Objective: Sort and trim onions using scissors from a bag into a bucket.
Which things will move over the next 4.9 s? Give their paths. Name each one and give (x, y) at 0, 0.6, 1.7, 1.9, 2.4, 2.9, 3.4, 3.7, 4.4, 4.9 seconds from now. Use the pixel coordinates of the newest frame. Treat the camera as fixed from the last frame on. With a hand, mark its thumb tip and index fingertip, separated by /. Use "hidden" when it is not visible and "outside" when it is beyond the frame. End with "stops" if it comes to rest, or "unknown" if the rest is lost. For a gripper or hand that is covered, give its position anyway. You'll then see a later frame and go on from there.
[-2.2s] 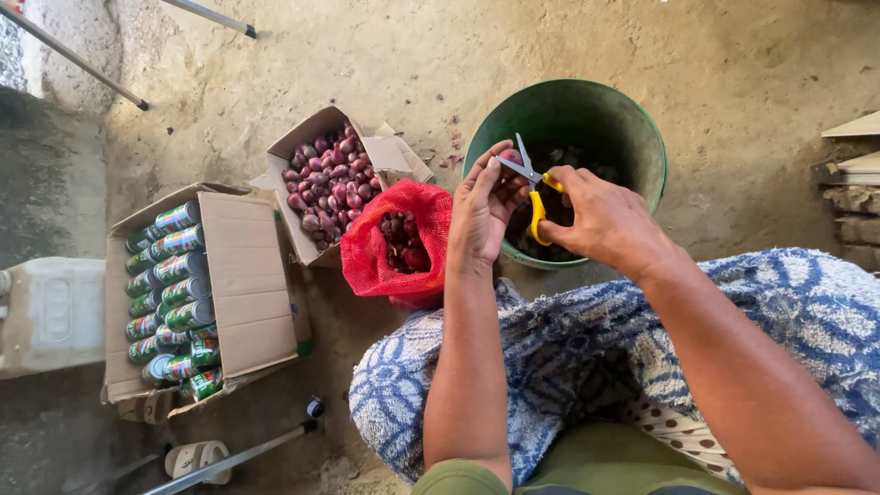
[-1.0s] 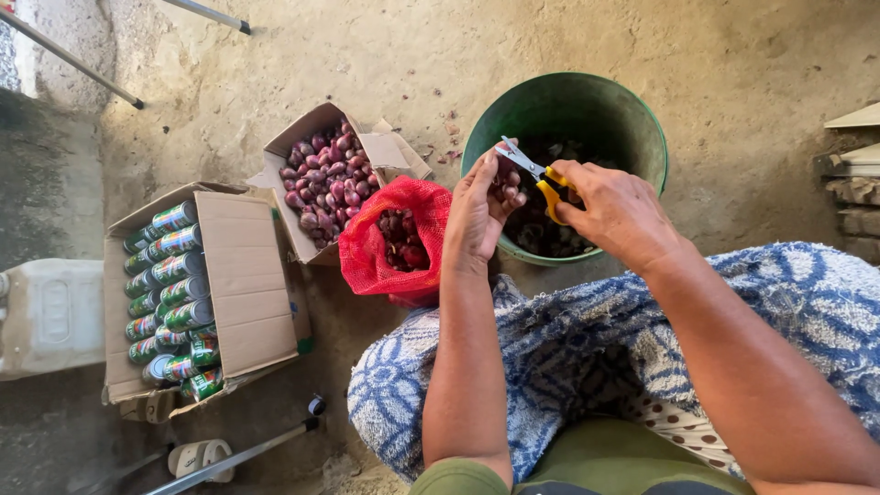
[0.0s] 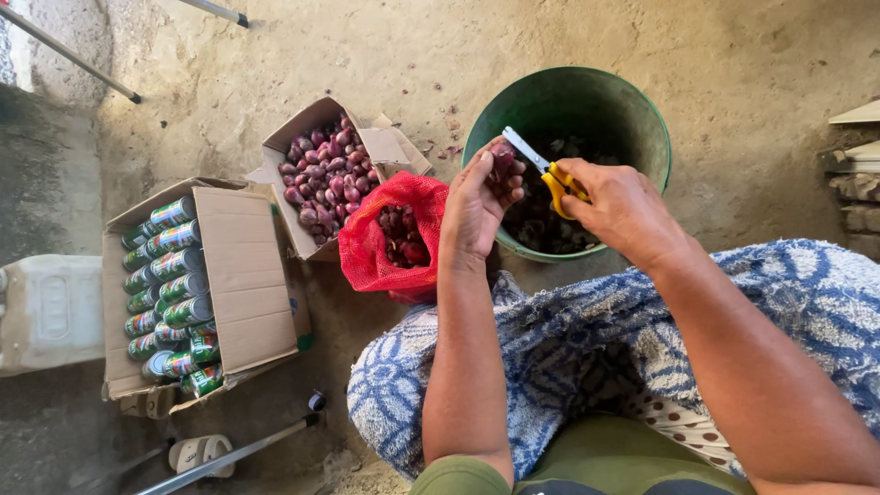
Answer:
small red onion: (500, 155) (496, 153) (495, 159) (498, 157) (493, 157) (495, 154) (481, 148) (490, 150) (509, 157) (510, 158)
left hand: (485, 154)/(504, 139) (479, 149)/(502, 135) (483, 155)/(496, 133) (483, 157)/(496, 136) (480, 154)/(492, 134) (477, 154)/(493, 135) (466, 157)/(462, 135) (479, 158)/(473, 141) (503, 165)/(494, 148) (504, 166)/(496, 150)
right hand: (561, 201)/(560, 168) (556, 212)/(555, 169) (564, 200)/(559, 173) (570, 194)/(568, 165) (563, 207)/(558, 163) (571, 188)/(572, 154) (557, 220)/(563, 178) (547, 221)/(554, 179) (540, 210)/(552, 168) (542, 206)/(552, 170)

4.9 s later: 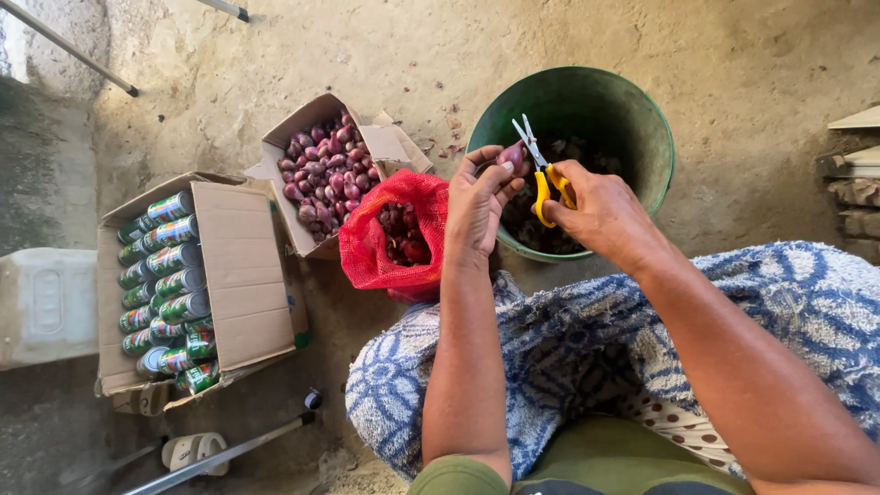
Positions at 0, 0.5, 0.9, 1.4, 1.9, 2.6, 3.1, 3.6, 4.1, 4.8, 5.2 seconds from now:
yellow-handled scissors: (540, 166) (546, 169) (551, 172) (539, 177) (539, 180) (537, 184) (534, 187) (534, 186) (532, 187) (526, 183) (521, 184)
small red onion: (512, 157) (507, 160) (369, 158) hidden hidden hidden hidden hidden hidden hidden hidden
left hand: (506, 165)/(498, 149) (500, 165)/(495, 153) (365, 172)/(359, 159) (397, 214)/(396, 204) (433, 248)/(423, 246) (437, 249)/(434, 250) (443, 260)/(437, 257) (427, 244)/(419, 245) (408, 198)/(413, 191) (459, 178)/(459, 162) (413, 236)/(408, 238)
right hand: (543, 206)/(554, 170) (553, 201)/(553, 175) (557, 205)/(563, 175) (542, 223)/(557, 170) (546, 225)/(559, 172) (546, 225)/(553, 184) (545, 227)/(550, 187) (545, 228)/(550, 188) (543, 230)/(546, 185) (540, 228)/(541, 178) (535, 226)/(535, 179)

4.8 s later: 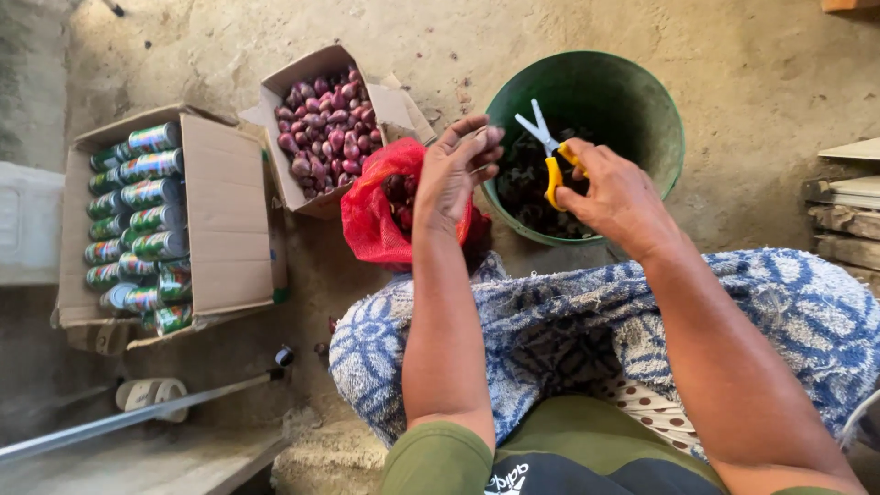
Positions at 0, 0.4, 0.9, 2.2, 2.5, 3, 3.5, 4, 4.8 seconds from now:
yellow-handled scissors: (551, 148) (546, 148) (551, 152) (547, 158) (548, 162) (545, 163) (543, 165) (535, 165) (536, 167)
left hand: (482, 136)/(483, 121) (417, 197)/(411, 199) (443, 227)/(434, 225) (446, 218)/(437, 218) (420, 186)/(406, 187) (452, 230)/(449, 228) (455, 234)/(446, 237) (455, 228)/(455, 228) (457, 228)/(455, 227)
right hand: (558, 195)/(567, 145) (553, 193)/(560, 145) (558, 194)/(563, 151) (556, 199)/(559, 155) (557, 203)/(562, 158) (555, 204)/(558, 160) (555, 205)/(556, 161) stops

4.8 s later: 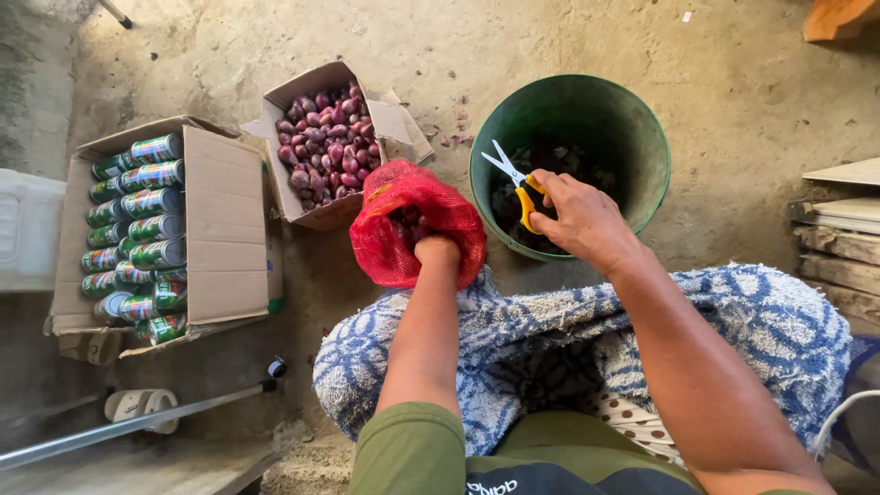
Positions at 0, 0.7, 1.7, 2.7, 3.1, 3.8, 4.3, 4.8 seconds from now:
yellow-handled scissors: (520, 182) (514, 182) (514, 182) (519, 178) (520, 178) (531, 171) stops
red onion with loose skin: hidden hidden hidden hidden hidden hidden (474, 150) (494, 135)
left hand: (447, 242)/(444, 241) (450, 235)/(451, 237) (457, 242)/(455, 239) (457, 245)/(458, 244) (452, 242)/(451, 239) (420, 219)/(411, 223) (460, 148)/(465, 141) (473, 132)/(484, 125)
right hand: (531, 218)/(533, 176) (525, 219)/(527, 180) (528, 218)/(529, 178) (532, 213)/(534, 172) (533, 214)/(535, 173) (542, 212)/(546, 169) (539, 208)/(549, 163) (539, 207)/(548, 162)

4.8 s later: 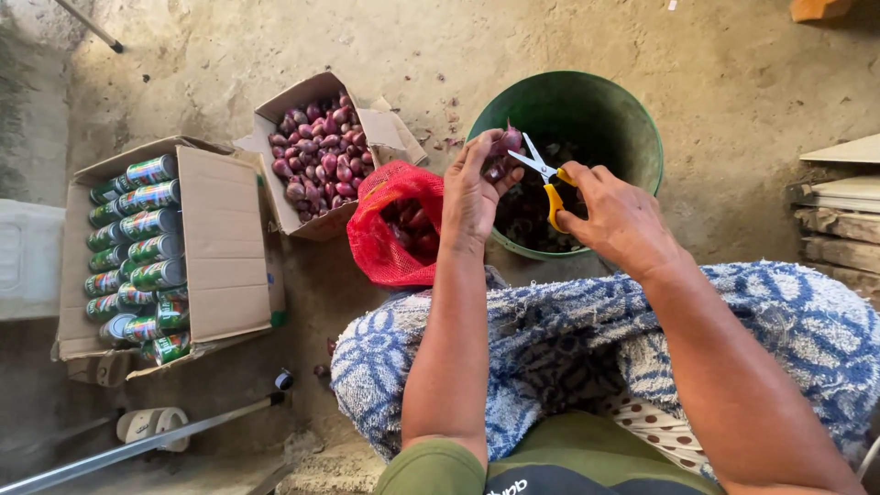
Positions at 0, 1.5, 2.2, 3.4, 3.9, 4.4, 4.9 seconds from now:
yellow-handled scissors: (549, 176) (551, 163) (568, 157) (568, 171) stops
red onion with loose skin: (506, 143) (502, 150) (525, 161) (537, 153) stops
left hand: (484, 141)/(496, 133) (502, 161)/(501, 129) (526, 152)/(534, 163) (524, 154)/(532, 135) (517, 149)/(526, 131) (525, 154)/(530, 135) (531, 163)/(528, 137)
right hand: (559, 216)/(566, 168) (564, 203)/(570, 154) (574, 199)/(587, 154) (573, 210)/(580, 173) (567, 220)/(586, 165) (575, 206)/(570, 187) (572, 213)/(584, 174)

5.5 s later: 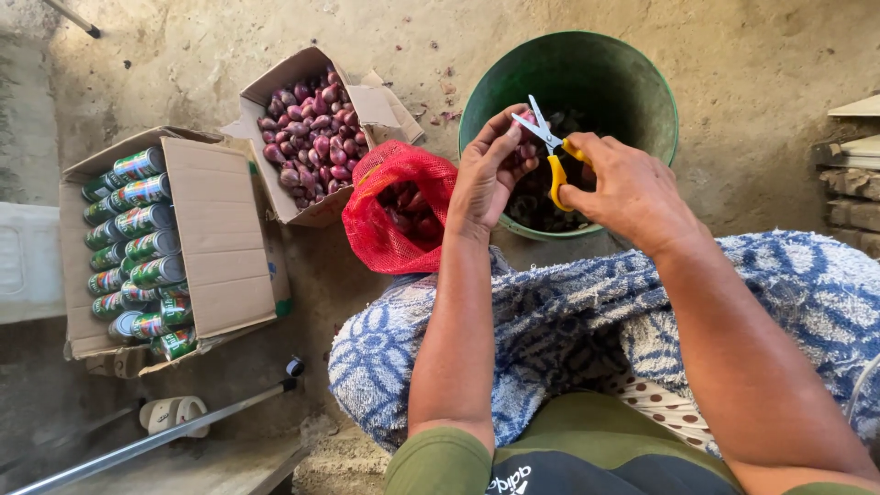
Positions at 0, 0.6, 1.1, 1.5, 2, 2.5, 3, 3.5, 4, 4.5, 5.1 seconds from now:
yellow-handled scissors: (553, 146) (551, 150) (569, 125) (567, 128) (550, 147) (556, 155) (545, 160) (541, 146) (540, 145) (554, 136) (562, 135)
red onion with loose skin: (524, 128) (518, 131) (513, 124) (506, 119) (496, 121) (502, 122) (496, 124) (506, 131) (510, 134) (503, 136) hidden
left hand: (513, 130)/(520, 108) (498, 121)/(524, 117) (500, 123)/(520, 109) (506, 126)/(500, 100) (493, 125)/(486, 104) (500, 126)/(492, 104) (476, 121)/(491, 115) (490, 122)/(506, 129) (496, 121)/(502, 134) (490, 123)/(498, 135) (343, 155)/(340, 145)
right hand: (562, 192)/(570, 144) (564, 193)/(569, 147) (569, 177)/(587, 123) (565, 178)/(581, 130) (553, 194)/(566, 156) (568, 192)/(573, 163) (553, 203)/(563, 162) (548, 187)/(554, 148) (539, 186)/(544, 150) (554, 173)/(552, 149) (549, 173)/(559, 145)

